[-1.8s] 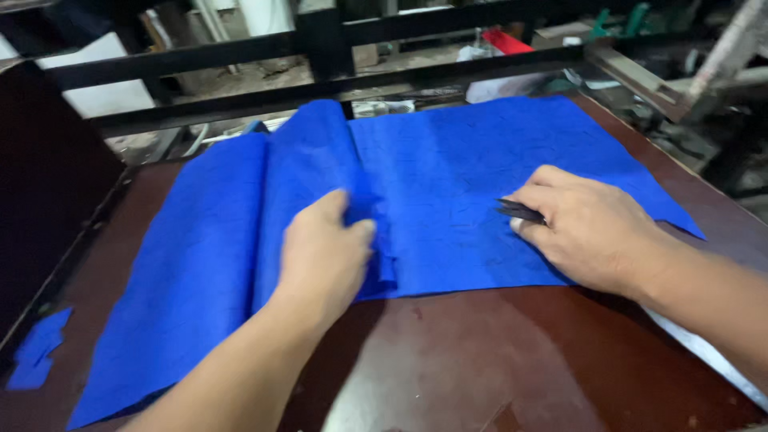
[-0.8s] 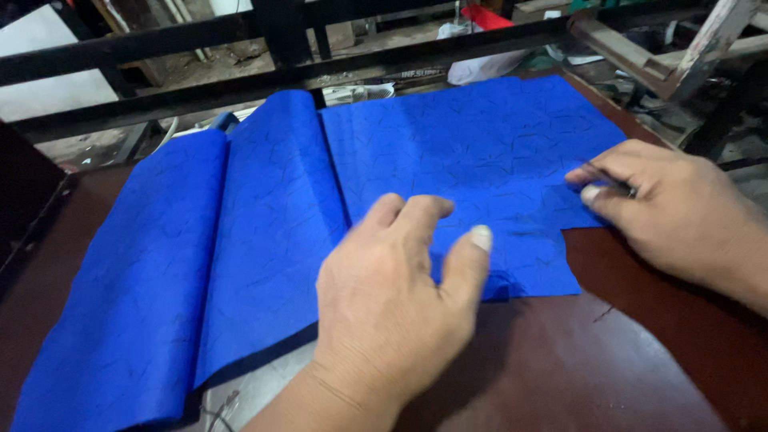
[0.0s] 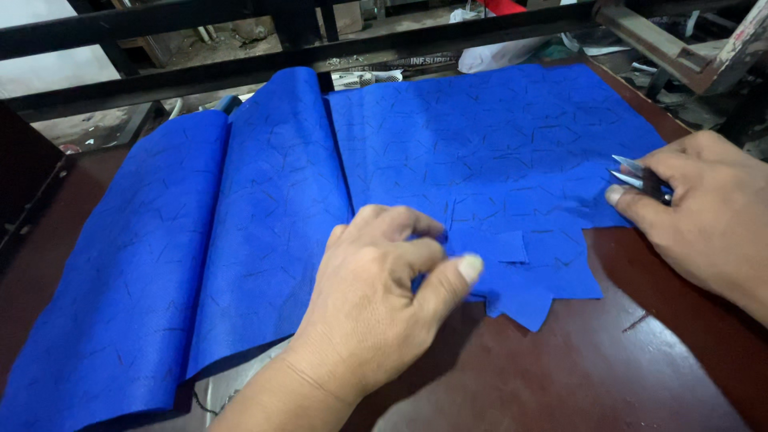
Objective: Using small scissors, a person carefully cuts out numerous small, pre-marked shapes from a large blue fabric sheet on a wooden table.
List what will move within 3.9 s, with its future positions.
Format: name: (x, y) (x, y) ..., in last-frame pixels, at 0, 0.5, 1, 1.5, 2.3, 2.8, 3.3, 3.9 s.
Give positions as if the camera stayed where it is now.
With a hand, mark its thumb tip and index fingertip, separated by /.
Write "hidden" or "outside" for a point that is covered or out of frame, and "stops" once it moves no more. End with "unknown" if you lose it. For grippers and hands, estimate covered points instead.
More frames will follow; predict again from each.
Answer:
large blue fabric sheet: (330, 204) (333, 203) (336, 210) (348, 204) (364, 205) (362, 201) (357, 201) (397, 203)
small black scissors: (643, 180) (693, 163) (721, 149) outside (764, 206) outside (691, 166) outside
blue fabric scraps: (494, 254) (494, 248) hidden hidden hidden hidden hidden (479, 208)
blue fabric offcut strip: (518, 300) (494, 269) (537, 329) (557, 333) stops
left hand: (473, 265)/(451, 277) (494, 234)/(476, 220) (527, 217)/(499, 184) (574, 236)/(542, 221) (580, 227)/(535, 215) (567, 222)/(535, 214) (577, 222)/(556, 215) (630, 137)/(653, 156)
right hand: (614, 188)/(625, 179) (664, 164)/(650, 154) (685, 151)/(674, 142) (722, 138)/(715, 129) (736, 232)/(675, 223) (744, 175)/(721, 162) (657, 180)/(679, 187) (744, 144)/(738, 166)

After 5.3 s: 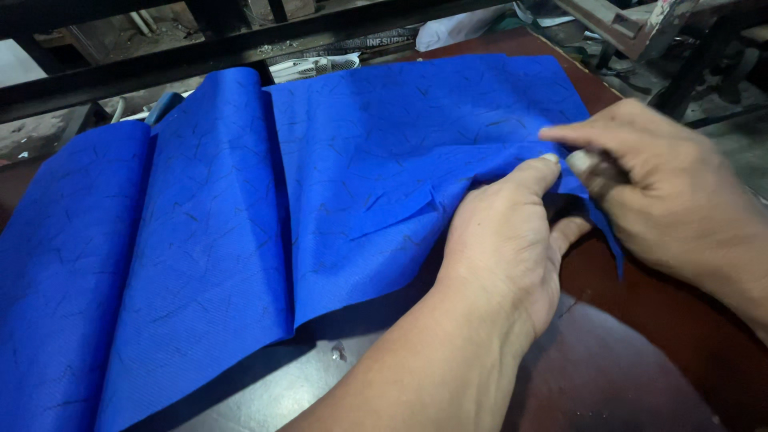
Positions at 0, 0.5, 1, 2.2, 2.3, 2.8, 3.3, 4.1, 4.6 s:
large blue fabric sheet: (306, 204) (313, 202) (317, 193) (309, 194) (308, 195) (317, 190) (320, 193) (302, 198) (288, 199)
small black scissors: (610, 166) (709, 127) (700, 163) (660, 270) (651, 265) (640, 255) (646, 216) (673, 152) (654, 160)
left hand: (555, 162)/(560, 144) (507, 135)/(544, 149) (556, 140)/(574, 159) (544, 151)/(554, 174) (549, 152)/(557, 173) (570, 134)/(560, 173) (588, 128)/(579, 173) (515, 156)/(547, 170) (627, 127)/(606, 194)
right hand: (583, 163)/(543, 137) (663, 121)/(640, 126) (623, 138)/(653, 150) (641, 210)/(575, 231) (630, 210)/(582, 227) (633, 189)/(572, 218) (634, 138)/(618, 165) (614, 159)/(628, 139) (573, 188)/(608, 168)

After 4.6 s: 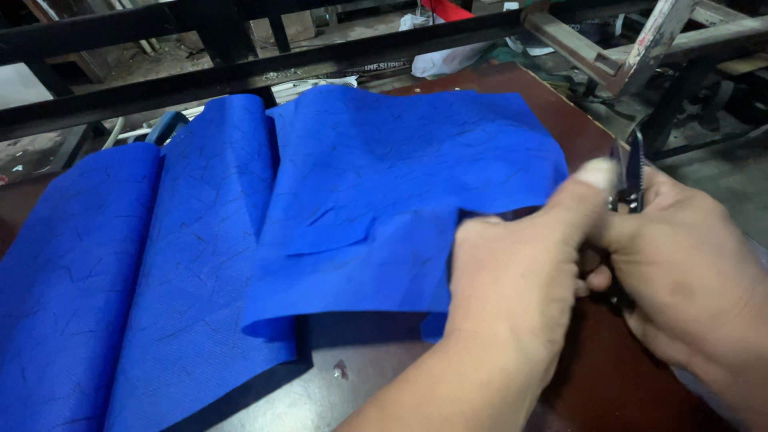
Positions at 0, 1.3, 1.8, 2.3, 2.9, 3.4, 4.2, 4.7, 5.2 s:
large blue fabric sheet: (294, 222) (270, 222) (266, 224) (288, 230) (295, 237) stops
small black scissors: (629, 192) (611, 217) (602, 197) (617, 157) (641, 190) (651, 238) (641, 220) (641, 222) (636, 232)
left hand: (601, 165)/(584, 224) (493, 190)/(494, 184) (505, 205)/(520, 200) (498, 181)/(539, 259) (496, 201)/(502, 200) (503, 223)/(492, 203) (514, 222)/(485, 200) (516, 221)/(488, 195) (519, 223)/(491, 206)
right hand: (558, 215)/(589, 198) (586, 181)/(543, 214) (568, 150)/(549, 176) (557, 166)/(596, 162) (640, 129)/(593, 179) (618, 209)/(581, 249) (613, 200)/(592, 247) (613, 206)/(597, 248) (588, 204)/(631, 259)

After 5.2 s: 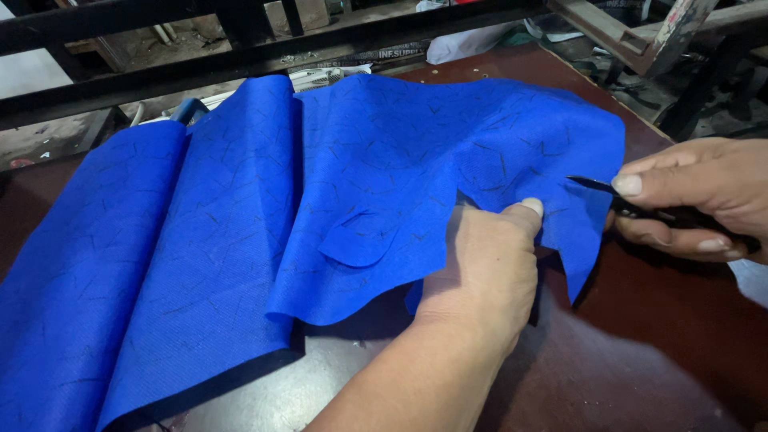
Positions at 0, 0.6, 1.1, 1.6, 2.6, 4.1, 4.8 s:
small black scissors: (660, 210) (662, 211) (656, 214) (646, 213) (648, 214) (634, 213) (632, 212)
left hand: (540, 196)/(511, 182) (541, 198)/(512, 182) (544, 198)/(524, 177) (542, 199)/(530, 194) (549, 204)/(537, 205) (557, 206)/(553, 215) (557, 207)/(548, 204)
right hand: (611, 182)/(654, 238) (622, 189)/(610, 234) (606, 181)/(653, 242) (606, 184)/(652, 239) (599, 182)/(637, 244) (583, 182)/(628, 234) (584, 181)/(624, 237)

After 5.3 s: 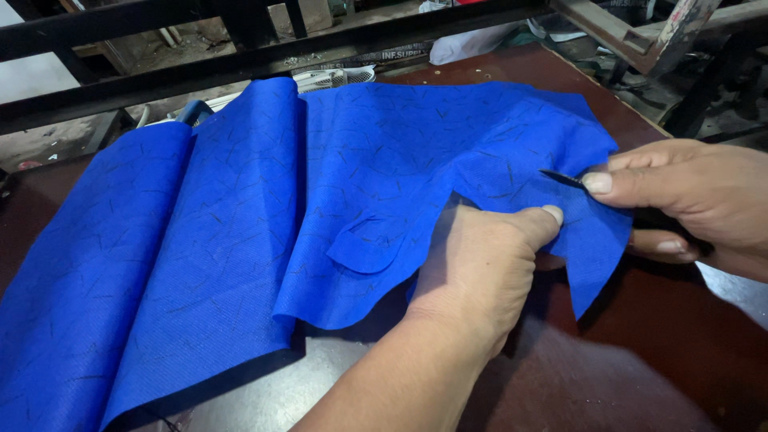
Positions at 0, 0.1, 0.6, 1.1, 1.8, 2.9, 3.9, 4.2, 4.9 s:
large blue fabric sheet: (312, 216) (311, 215) (310, 212) (309, 209) (317, 212) (330, 202) (330, 200) (318, 212) (293, 215)
small black scissors: (636, 212) (634, 212) (630, 216) (638, 219) (633, 174) (666, 229) (664, 184) (648, 180) (590, 274)
left hand: (561, 207)/(556, 184) (564, 208)/(555, 193) (563, 208)/(555, 194) (552, 203)/(550, 189) (560, 182)/(563, 200) (570, 149)/(558, 163) (582, 215)/(547, 191) (559, 212)/(531, 208) (473, 215)/(481, 208)
right hand: (584, 181)/(613, 234) (580, 183)/(599, 239) (575, 183)/(588, 246) (589, 186)/(611, 244) (611, 187)/(596, 186) (628, 166)/(598, 180) (606, 187)/(615, 169) (594, 187)/(596, 174) (583, 174)/(548, 212)

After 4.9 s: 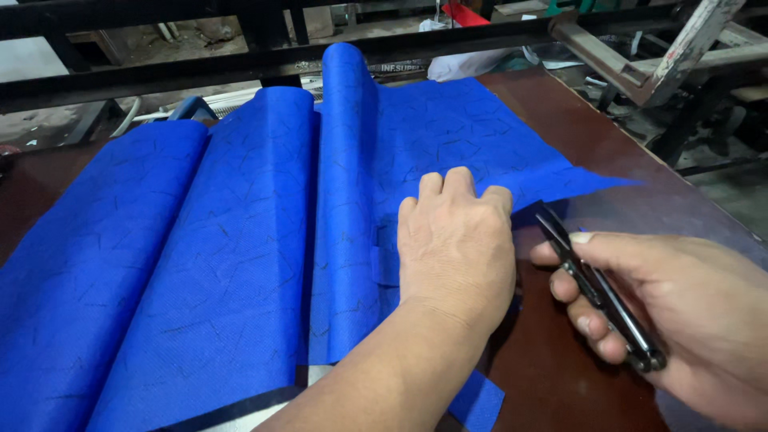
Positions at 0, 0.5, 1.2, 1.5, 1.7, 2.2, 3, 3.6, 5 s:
large blue fabric sheet: (306, 216) (309, 212) (317, 216) (323, 218) (326, 221) (323, 210) (330, 215) stops
small black scissors: (598, 288) (596, 271) (579, 240) (582, 242) (582, 245) (581, 246) (603, 278) (588, 251) (594, 261)
left hand: (484, 226)/(491, 220) (499, 220)/(500, 222) (528, 186)/(522, 237) (553, 215)/(532, 231) (521, 171)/(488, 165) (542, 227)/(517, 162) (502, 199)/(485, 140) (545, 204)/(501, 122) (524, 184)/(509, 138)
right hand: (594, 193)/(559, 227) (562, 195)/(548, 228) (538, 189)/(554, 202) (546, 189)/(563, 223) (539, 193)/(557, 195) (533, 200)/(575, 209) (591, 208)/(556, 248) (577, 198)/(543, 213) (574, 202)/(570, 251)

